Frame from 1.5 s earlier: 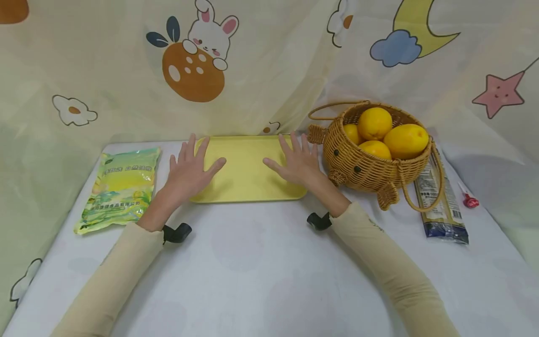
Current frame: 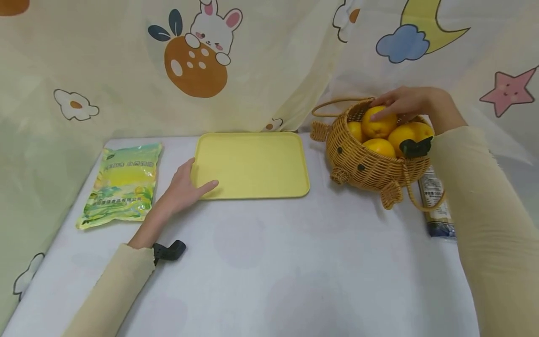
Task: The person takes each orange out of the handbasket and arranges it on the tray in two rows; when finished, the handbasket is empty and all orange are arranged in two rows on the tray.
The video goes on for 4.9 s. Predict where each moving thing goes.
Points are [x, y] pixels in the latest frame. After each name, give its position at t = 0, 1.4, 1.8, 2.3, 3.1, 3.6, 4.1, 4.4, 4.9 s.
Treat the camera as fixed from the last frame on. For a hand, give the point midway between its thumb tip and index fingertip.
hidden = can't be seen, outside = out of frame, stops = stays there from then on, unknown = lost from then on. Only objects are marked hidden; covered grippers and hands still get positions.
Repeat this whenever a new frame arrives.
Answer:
yellow orange: [379, 122] [337, 75] [259, 98] [223, 121] [209, 137] stops
right hand: [375, 110] [337, 64] [258, 92] [219, 117] [206, 133] [204, 130] [263, 145] [338, 157] [389, 129]

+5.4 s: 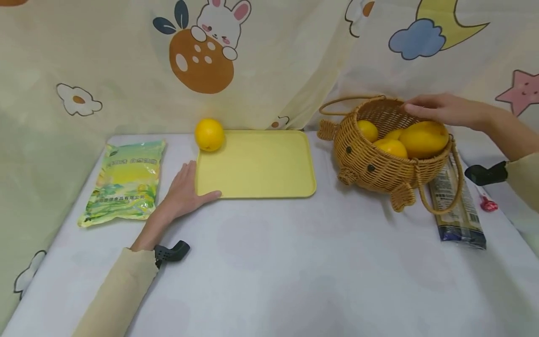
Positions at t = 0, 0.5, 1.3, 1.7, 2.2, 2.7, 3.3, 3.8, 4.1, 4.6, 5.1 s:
yellow orange: [424, 139] [424, 139] [422, 140] [419, 120] [349, 114] [292, 126] [244, 124] [236, 131] [234, 134] [234, 133] [242, 134]
right hand: [412, 105] [403, 123] [402, 136] [402, 112] [346, 96] [290, 109] [239, 114] [232, 121] [229, 124] [229, 124] [228, 116]

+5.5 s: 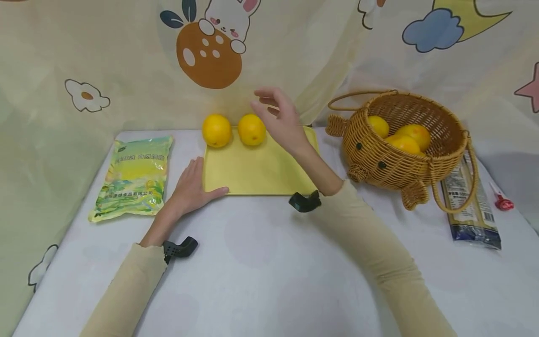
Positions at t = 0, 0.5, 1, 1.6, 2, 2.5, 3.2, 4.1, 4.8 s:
right hand: [256, 98] [326, 120] [349, 109] [387, 100] [387, 109] [386, 107] [377, 114] stops

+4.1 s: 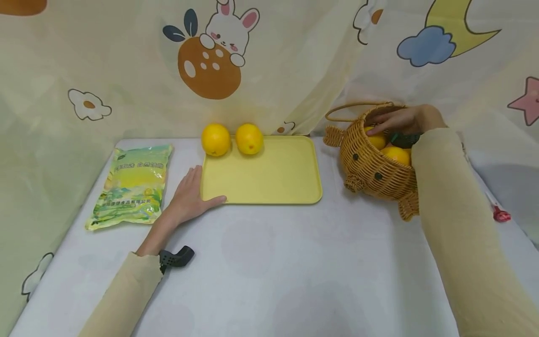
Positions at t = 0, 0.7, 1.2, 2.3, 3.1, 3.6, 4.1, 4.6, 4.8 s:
yellow orange: [375, 138] [380, 134] [405, 106] [281, 96] [275, 141] stops
right hand: [369, 126] [373, 125] [406, 96] [285, 83] [276, 136] [275, 135] [281, 136] [345, 160] [377, 136]

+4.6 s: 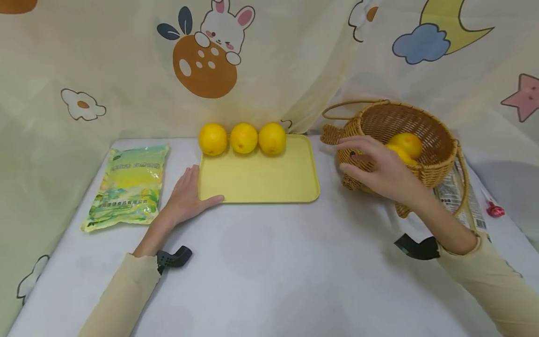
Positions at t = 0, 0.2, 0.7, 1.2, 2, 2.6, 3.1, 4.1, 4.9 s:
yellow orange: [407, 145] [407, 145] [407, 145] [407, 145] [395, 142] [408, 122] [383, 108] [294, 120] [299, 129]
right hand: [342, 157] [374, 133] [399, 118] [390, 135] [389, 135] [404, 113] [383, 101] [293, 112] [297, 117]

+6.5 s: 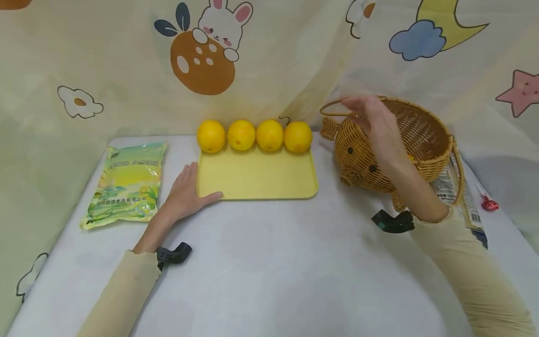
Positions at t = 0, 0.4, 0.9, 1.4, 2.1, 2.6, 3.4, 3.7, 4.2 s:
yellow orange: [392, 149] [392, 149] [392, 149] [392, 149] [394, 152] [395, 151] [404, 107] [376, 115] [301, 147]
right hand: [356, 98] [396, 89] [384, 125] [379, 143] [372, 152] [372, 152] [403, 94] [379, 100] [301, 133]

